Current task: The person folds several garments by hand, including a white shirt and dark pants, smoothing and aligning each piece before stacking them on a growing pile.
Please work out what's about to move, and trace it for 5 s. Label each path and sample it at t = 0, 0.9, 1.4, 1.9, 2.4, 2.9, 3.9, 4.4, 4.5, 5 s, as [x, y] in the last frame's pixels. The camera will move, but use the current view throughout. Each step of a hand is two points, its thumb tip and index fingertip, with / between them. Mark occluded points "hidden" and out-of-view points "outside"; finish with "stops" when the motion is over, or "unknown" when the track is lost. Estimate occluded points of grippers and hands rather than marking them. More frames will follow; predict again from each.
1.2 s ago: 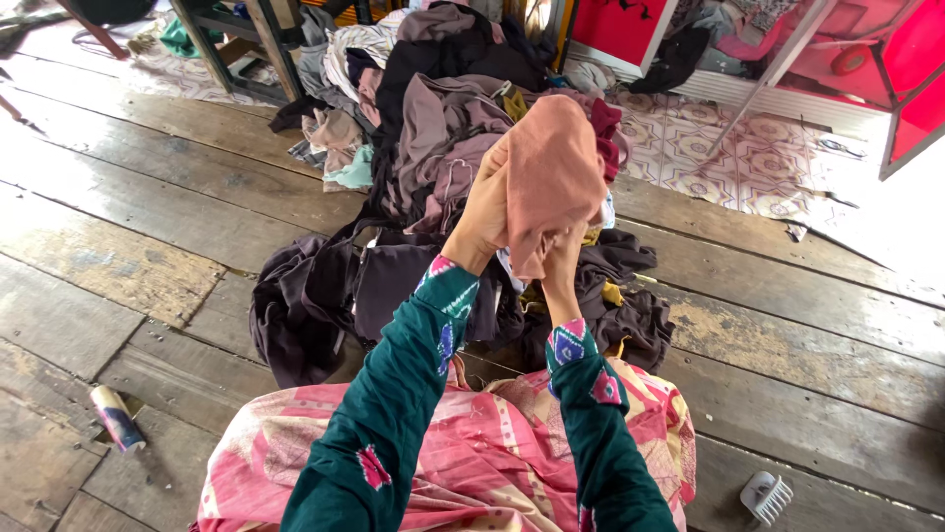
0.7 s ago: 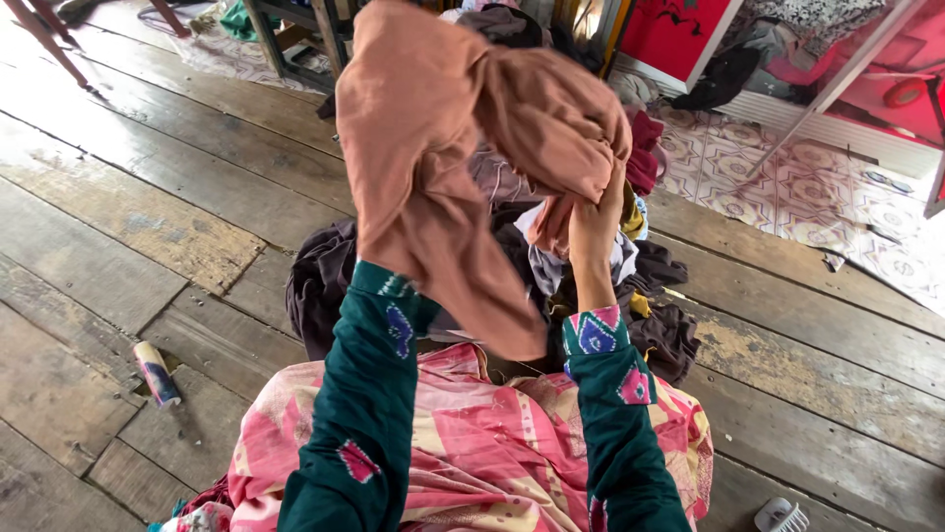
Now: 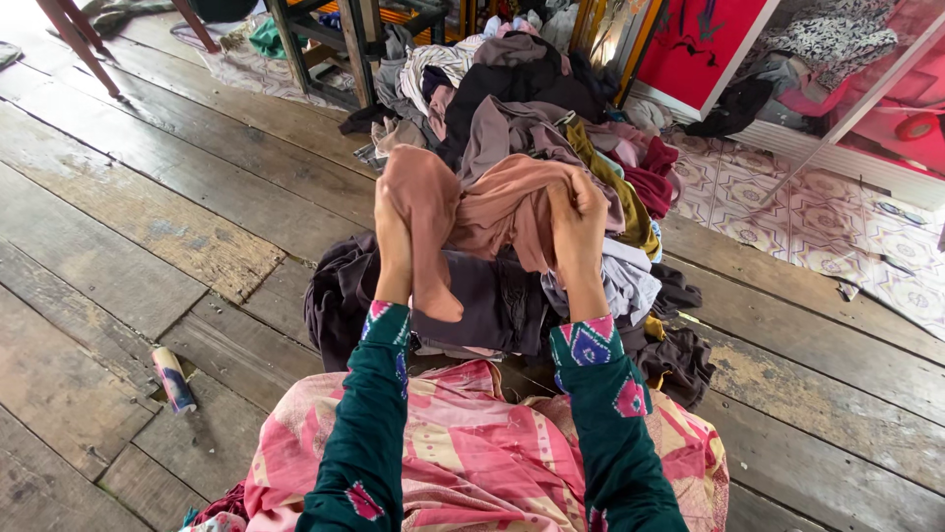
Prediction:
dusty pink garment: [472, 210] [514, 265] [484, 256] [496, 275] [515, 287] [508, 296] [526, 270] [544, 265] [544, 265] [498, 301]
left hand: [402, 185]/[412, 175] [488, 225]/[490, 231] [449, 185]/[464, 186] [447, 209]/[443, 198] [493, 252]/[487, 251] [526, 233]/[528, 228] [447, 217]/[457, 223] [483, 295]/[465, 295] [488, 267]/[485, 266] [531, 229]/[540, 209]
right hand: [551, 178]/[546, 170] [563, 181]/[549, 180] [511, 253]/[529, 225] [562, 218]/[553, 218] [558, 217]/[550, 214] [549, 271]/[540, 254] [630, 230]/[608, 211] [650, 191]/[619, 176] [651, 194]/[613, 180] [599, 224]/[585, 217]

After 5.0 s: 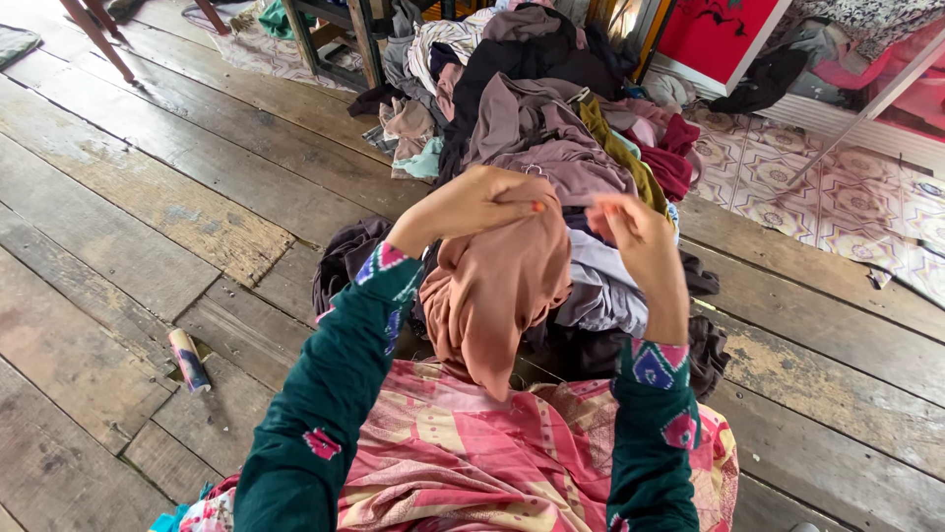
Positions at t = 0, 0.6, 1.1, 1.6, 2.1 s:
dusty pink garment: [499, 288] [555, 277] [547, 302] [579, 278] [579, 288]
left hand: [535, 213]/[545, 191] [511, 257]/[515, 245] [546, 226]/[568, 207] [528, 268]/[544, 265] [514, 333]/[497, 315]
right hand: [609, 207]/[595, 200] [640, 174]/[635, 183] [561, 247]/[562, 240] [695, 164]/[685, 149] [712, 159]/[732, 157]

